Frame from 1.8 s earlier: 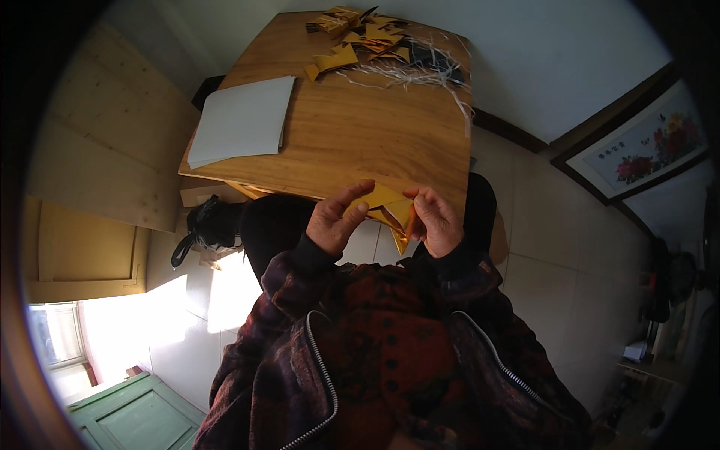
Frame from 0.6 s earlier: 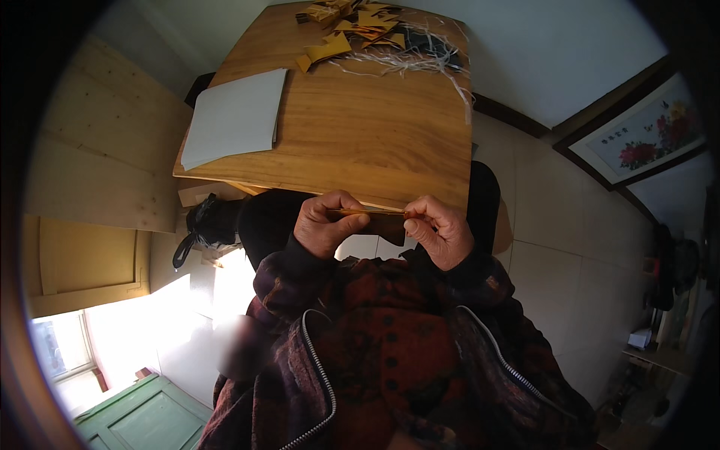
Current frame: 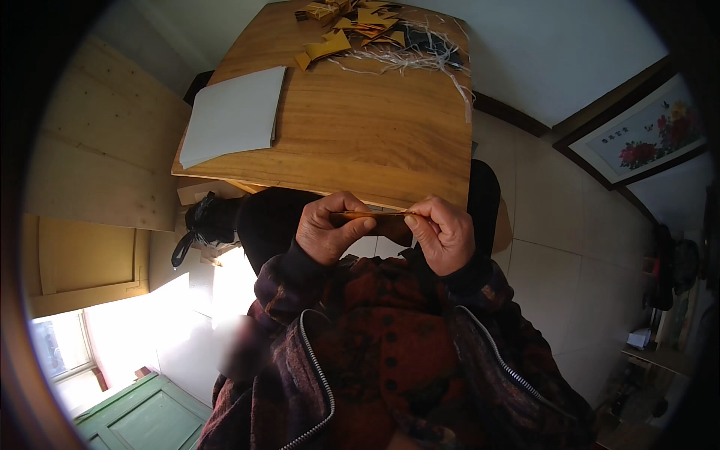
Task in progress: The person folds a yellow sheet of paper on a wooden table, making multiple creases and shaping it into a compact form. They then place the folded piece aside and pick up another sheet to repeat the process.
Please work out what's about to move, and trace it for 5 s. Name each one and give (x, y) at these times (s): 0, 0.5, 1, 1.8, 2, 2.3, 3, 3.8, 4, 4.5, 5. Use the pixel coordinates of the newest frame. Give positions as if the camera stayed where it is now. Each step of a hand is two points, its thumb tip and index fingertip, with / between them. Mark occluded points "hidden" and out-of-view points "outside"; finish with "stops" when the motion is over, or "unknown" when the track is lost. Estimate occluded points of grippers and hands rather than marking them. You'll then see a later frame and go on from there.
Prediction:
folded gold paper piece: (385, 219) (385, 221) (384, 228) (383, 232) (382, 228) (382, 228) (379, 212) (378, 201) (376, 210) (378, 213) (375, 187)
left hand: (373, 224)/(366, 219) (371, 224)/(365, 222) (371, 232)/(366, 229) (368, 230)/(364, 229) (371, 226)/(366, 226) (372, 224)/(367, 222) (361, 201)/(367, 205) (364, 199)/(368, 197) (368, 202)/(372, 189) (371, 207)/(377, 197) (373, 183)/(372, 176)
right hand: (405, 219)/(413, 218) (412, 221)/(415, 216) (413, 228)/(419, 226) (406, 227)/(403, 219) (402, 229)/(403, 215) (395, 227)/(399, 218) (393, 199)/(390, 205) (395, 207)/(394, 219) (390, 219)/(390, 228) (391, 207)/(386, 212) (388, 181)/(392, 180)

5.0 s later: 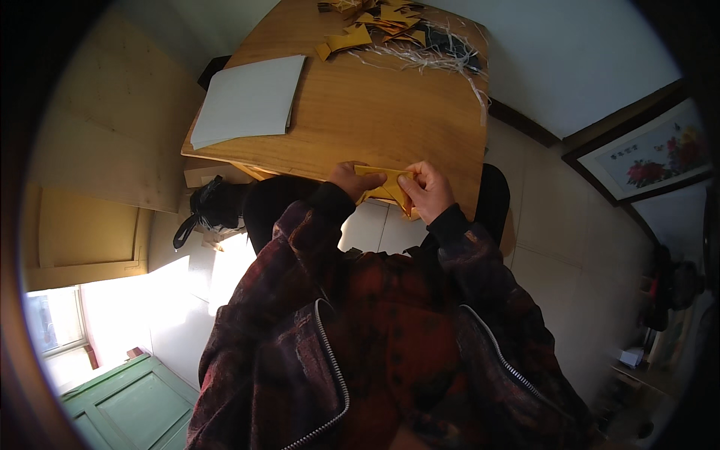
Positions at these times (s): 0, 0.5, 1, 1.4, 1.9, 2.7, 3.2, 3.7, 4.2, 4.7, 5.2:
folded gold paper piece: (386, 182) (389, 159) (395, 167) (394, 171) (383, 175) (383, 170) (381, 172) (386, 169) (384, 189) (516, 159) (408, 9)
left hand: (385, 178)/(383, 172) (384, 160)/(373, 134) (389, 183)/(389, 154) (399, 220)/(393, 162) (374, 199)/(380, 151) (375, 200)/(383, 155) (369, 199)/(379, 156) (370, 200)/(384, 158) (366, 197)/(384, 166) (364, 190)/(376, 163) (382, 189)/(391, 169)
right hand: (400, 177)/(404, 177) (402, 164)/(410, 155) (388, 213)/(405, 161) (393, 223)/(402, 166) (381, 210)/(397, 163) (377, 208)/(381, 165) (380, 207)/(382, 164) (378, 203)/(389, 164) (395, 202)/(399, 191) (525, 183)/(518, 190) (445, 31)/(437, 30)

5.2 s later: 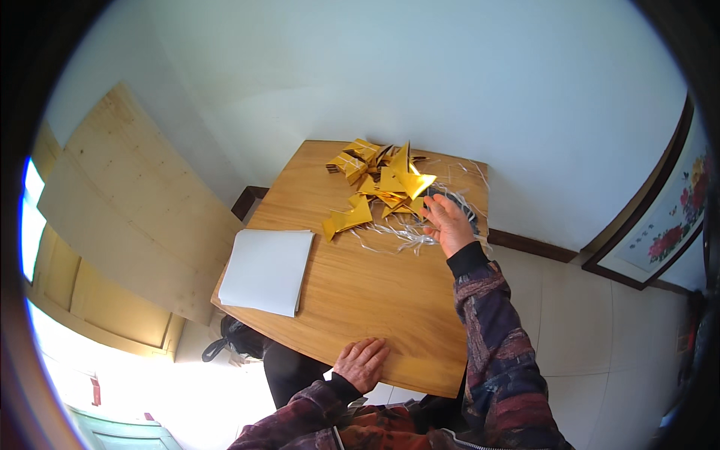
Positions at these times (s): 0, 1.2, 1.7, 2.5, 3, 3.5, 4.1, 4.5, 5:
white-backed gold paper sheet: (268, 270) (268, 270) (269, 269) (271, 267) (270, 264) (268, 262) (268, 261) (267, 262) (304, 299)
left hand: (379, 364)/(387, 348) (282, 315)/(292, 291) (285, 310)/(288, 297) (284, 304)/(289, 295) (286, 300)/(284, 298) (286, 298)/(284, 294) (282, 290)/(278, 296) (278, 288)/(277, 288) (332, 331)/(330, 330)
right hand: (437, 204)/(433, 197) (410, 294)/(409, 286) (407, 295)/(406, 286) (404, 296)/(405, 285) (403, 298)/(404, 287) (403, 298)/(404, 287) (403, 298)/(403, 288) (401, 299)/(401, 289) (396, 301)/(397, 289)

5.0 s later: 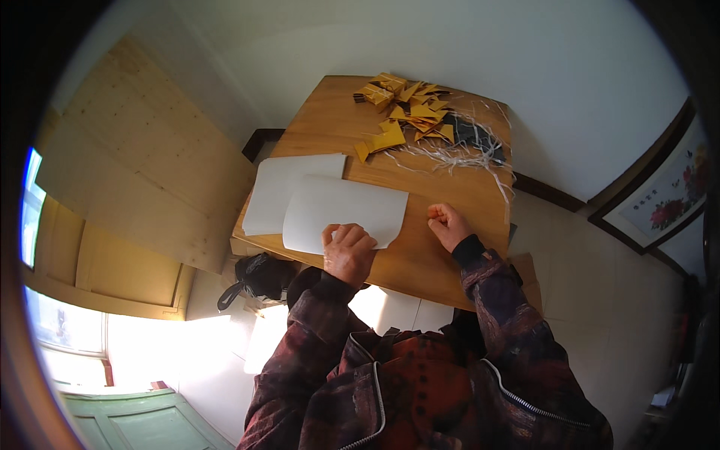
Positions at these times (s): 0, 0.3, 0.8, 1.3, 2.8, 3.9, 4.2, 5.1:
white-backed gold paper sheet: (344, 214) (415, 242) (417, 253) (415, 254) (426, 267) (419, 282) (422, 284) (425, 282)
left hand: (372, 248)/(371, 246) (437, 291)/(437, 291) (440, 302)/(441, 295) (370, 292)/(370, 286) (355, 280)/(356, 280) (366, 287)/(365, 287) (375, 290)/(371, 290) (363, 289)/(356, 285)
right hand: (429, 221)/(430, 211) (474, 274)/(472, 259) (456, 299)/(456, 292) (463, 281)/(467, 291) (479, 281)/(481, 290) (499, 270)/(497, 279) (505, 266)/(505, 276) (485, 280)/(484, 273)

